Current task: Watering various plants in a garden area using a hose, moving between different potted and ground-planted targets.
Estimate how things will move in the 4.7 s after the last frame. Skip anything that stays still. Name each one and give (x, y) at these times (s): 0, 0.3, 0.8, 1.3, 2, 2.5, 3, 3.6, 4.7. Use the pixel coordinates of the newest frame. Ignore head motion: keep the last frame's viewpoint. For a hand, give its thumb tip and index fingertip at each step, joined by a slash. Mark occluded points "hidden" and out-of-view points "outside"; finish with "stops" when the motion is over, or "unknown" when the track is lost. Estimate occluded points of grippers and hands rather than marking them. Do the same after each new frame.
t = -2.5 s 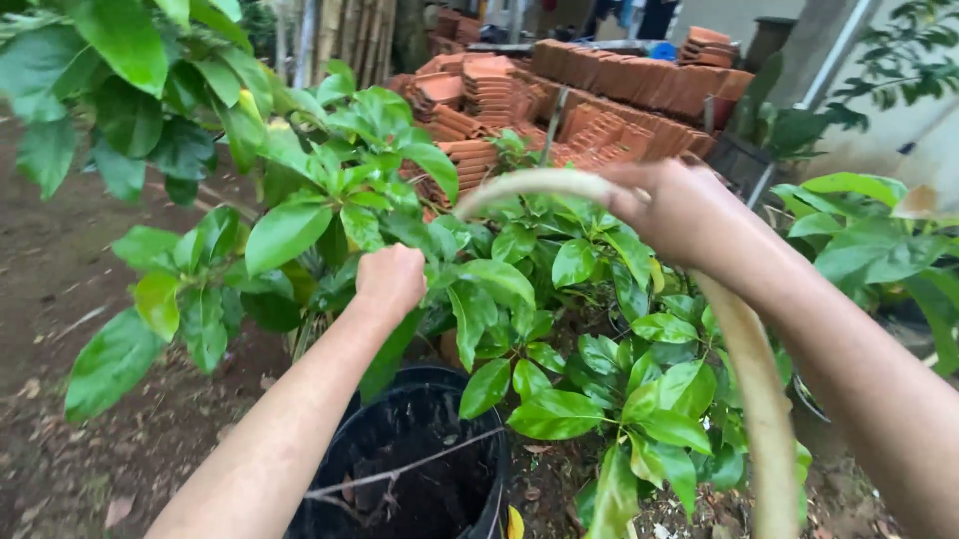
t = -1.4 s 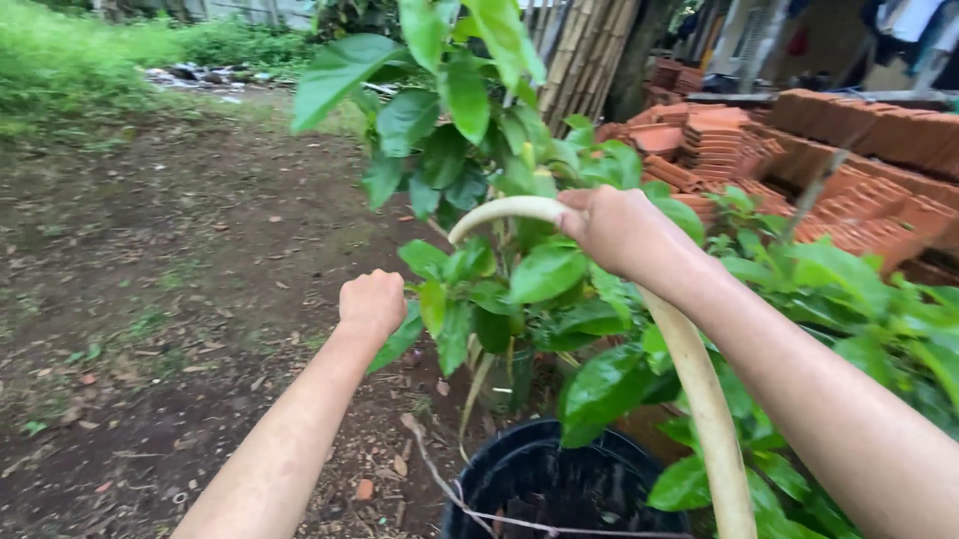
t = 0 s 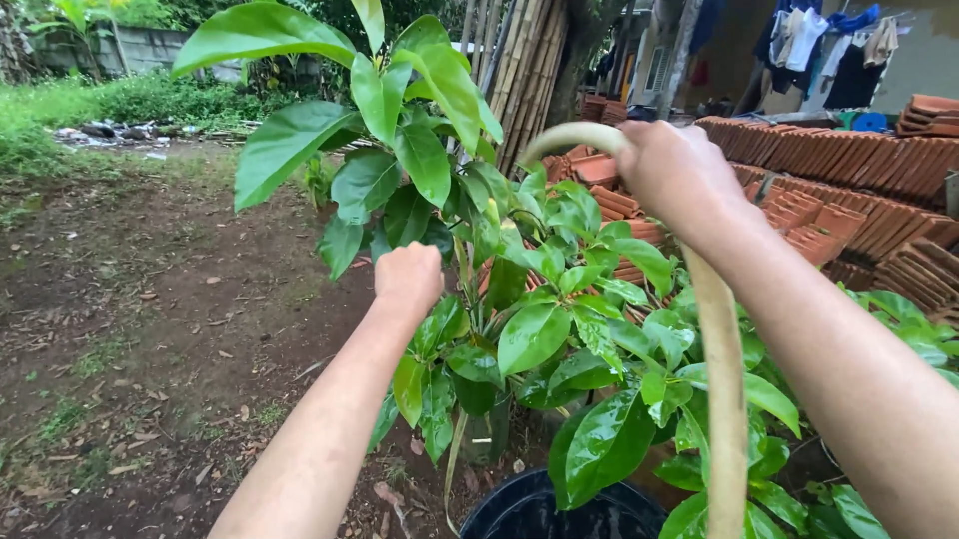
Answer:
beige garden hose: (712, 292) (802, 346) (843, 367) (842, 364) (801, 361) (770, 303) (775, 287) (770, 294) outside
left hand: (433, 276)/(427, 279) (472, 275)/(467, 277) (516, 301)/(510, 305) (527, 318)/(525, 320) (538, 319)/(535, 322) (542, 299)/(536, 303) (547, 301)/(540, 303) (529, 310)/(520, 310) (560, 365)/(551, 364)
right hand: (616, 159)/(614, 167) (722, 210)/(721, 216) (742, 228)/(734, 231) (741, 234)/(739, 221) (736, 244)/(734, 235) (700, 208)/(692, 202) (701, 193)/(695, 199) (691, 205)/(680, 198) (868, 306)/(861, 301)

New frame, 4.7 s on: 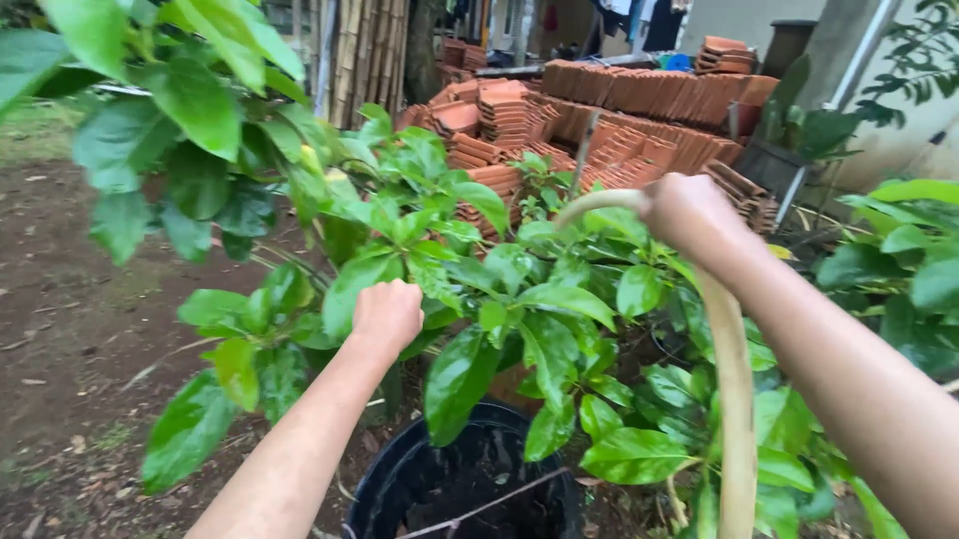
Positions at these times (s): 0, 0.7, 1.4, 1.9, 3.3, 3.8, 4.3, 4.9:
beige garden hose: (722, 311) (820, 300) (850, 296) (784, 306) (731, 346) (668, 313) (542, 314) (502, 371)
left hand: (413, 311)/(405, 312) (524, 308)/(518, 312) (546, 309)/(536, 311) (529, 320)/(520, 322) (398, 351)/(385, 349) (361, 354)/(356, 365) (300, 319)/(294, 319) (235, 348)/(223, 348)
right hand: (644, 213)/(642, 210) (753, 200)/(755, 194) (801, 203)/(810, 196) (696, 221)/(698, 230) (641, 241)/(620, 240) (577, 226)/(564, 204) (474, 230)/(477, 190) (397, 308)/(384, 283)

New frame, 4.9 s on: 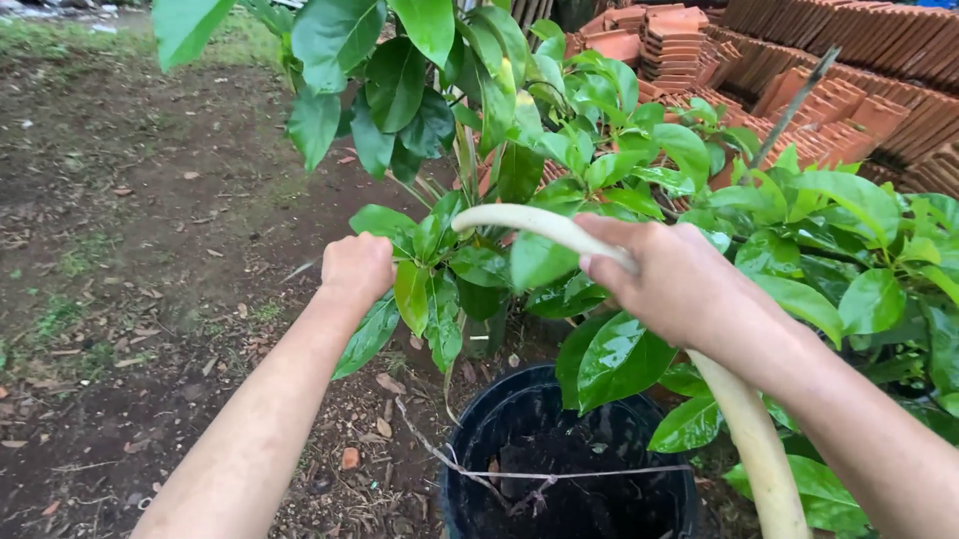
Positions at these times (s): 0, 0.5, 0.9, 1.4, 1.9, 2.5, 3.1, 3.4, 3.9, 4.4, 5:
beige garden hose: (727, 382) (691, 355) (706, 392) (632, 352) (761, 387) outside outside outside outside outside outside
left hand: (387, 268)/(376, 266) (381, 273)/(369, 273) (373, 274)/(362, 273) (382, 262)/(369, 261) (404, 252)/(397, 249) (516, 252)/(509, 252) (752, 392)/(739, 384) (829, 471)/(813, 458) (841, 441)/(822, 433) (796, 346)/(778, 343) (743, 300)/(728, 302)
right hand: (601, 273)/(579, 237) (572, 240)/(562, 207) (567, 273)/(547, 236) (511, 226)/(505, 187) (610, 262)/(602, 229) (872, 207)/(872, 175) outside outside outside outside outside

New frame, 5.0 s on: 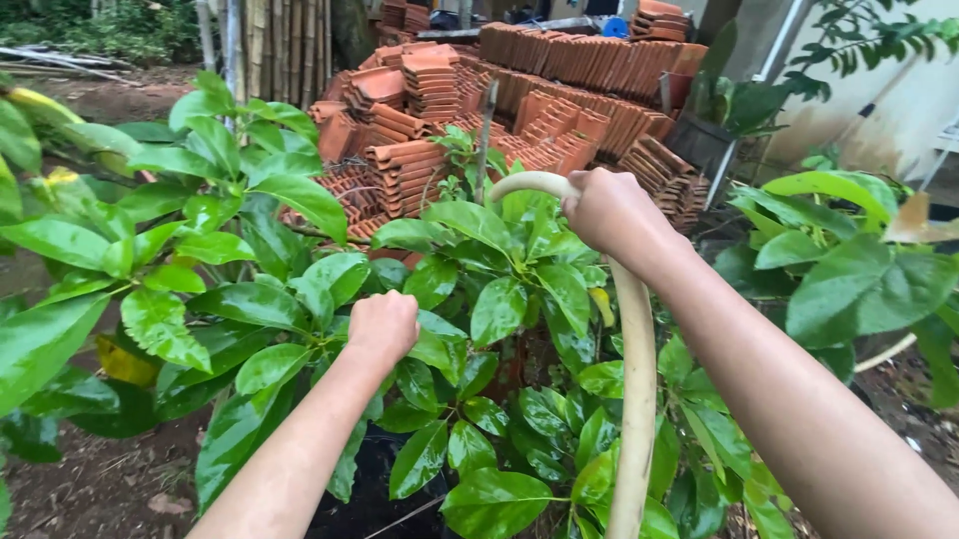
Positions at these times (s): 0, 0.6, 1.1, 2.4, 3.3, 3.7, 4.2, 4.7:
beige garden hose: (634, 307) (550, 291) (545, 304) (768, 315) (584, 475) (616, 516) (802, 487) outside
left hand: (409, 324)/(402, 327) (366, 327)/(360, 329) (379, 327)/(374, 328) (515, 335)/(504, 334) (401, 500)/(392, 508) (412, 517)/(407, 522) (508, 490)/(501, 496) (593, 464)/(598, 489)
right hand: (561, 207)/(557, 191) (484, 200)/(486, 189) (487, 229)/(486, 209) (699, 236)/(681, 221) (591, 484)/(572, 429) outside/(607, 480) (821, 526)/(795, 456) outside/(946, 374)

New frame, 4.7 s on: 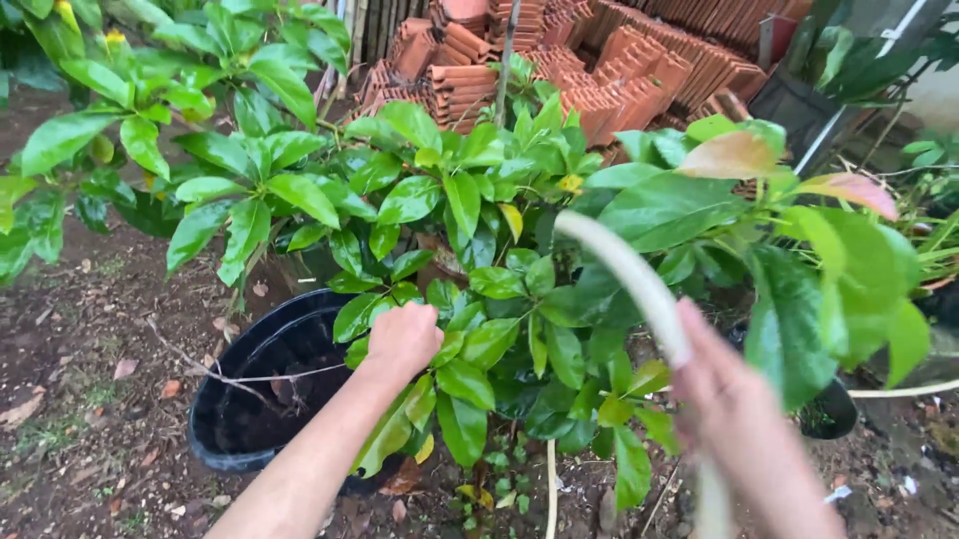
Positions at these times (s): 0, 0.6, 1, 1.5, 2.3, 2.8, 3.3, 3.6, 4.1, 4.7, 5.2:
beige garden hose: (670, 332) outside outside outside outside (759, 155) (850, 207) outside outside (889, 525) outside
left hand: (428, 331)/(419, 345) (528, 246)/(512, 257) (535, 229)/(525, 237) (483, 228)/(476, 239) (468, 238)/(458, 245) (388, 245)/(381, 255) (416, 284)/(403, 285) (443, 324)/(437, 329) (415, 384)/(418, 395) (429, 406)/(423, 404) (384, 419)/(378, 416)
right hand: (680, 361)/(677, 300) outside outside outside outside (673, 3)/(666, 25) (718, 93)/(735, 82) outside (882, 274)/(872, 253) (816, 354)/(808, 321) (605, 440)/(599, 390)

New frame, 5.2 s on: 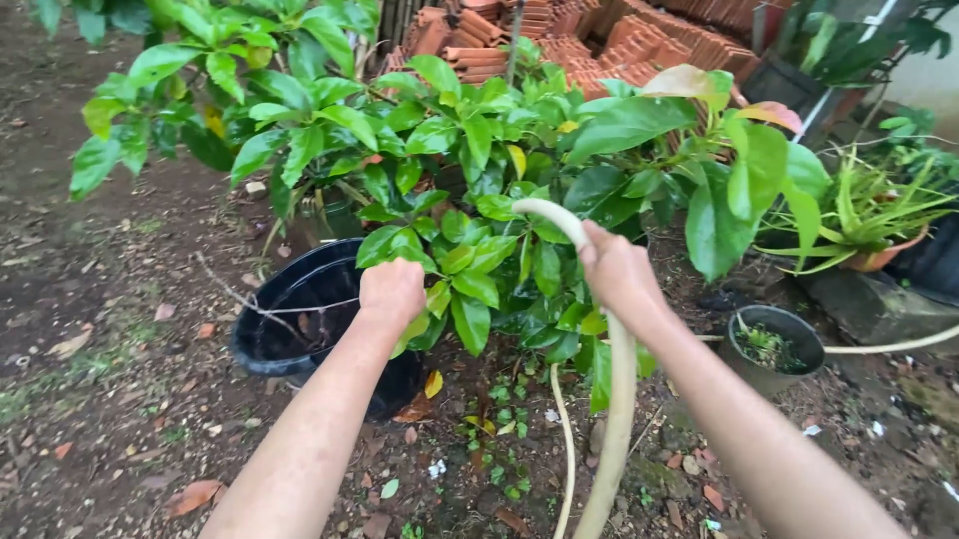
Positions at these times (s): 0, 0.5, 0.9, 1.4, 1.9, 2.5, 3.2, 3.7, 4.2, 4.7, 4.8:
beige garden hose: (622, 344) (527, 371) (574, 337) (546, 307) (531, 249) (530, 267) (451, 250) (427, 249) (534, 281) (510, 318) (541, 316)
left hand: (414, 288)/(408, 289) (387, 307)/(376, 308) (375, 309)/(370, 310) (375, 314)/(370, 319) (381, 273)/(379, 279) (397, 285)/(395, 289) (363, 279)/(364, 285) (341, 274)/(343, 280) (412, 281)/(407, 290) (412, 283)/(411, 292) (417, 287)/(415, 295)
right hand: (580, 263)/(579, 239) (515, 295)/(513, 282) (566, 257)/(569, 243) (545, 271)/(550, 256) (527, 260)/(543, 241) (524, 281)/(540, 257) (444, 261)/(462, 235) (419, 246)/(439, 224) (520, 310)/(549, 284) (511, 352)/(527, 327) (538, 360)/(554, 330)

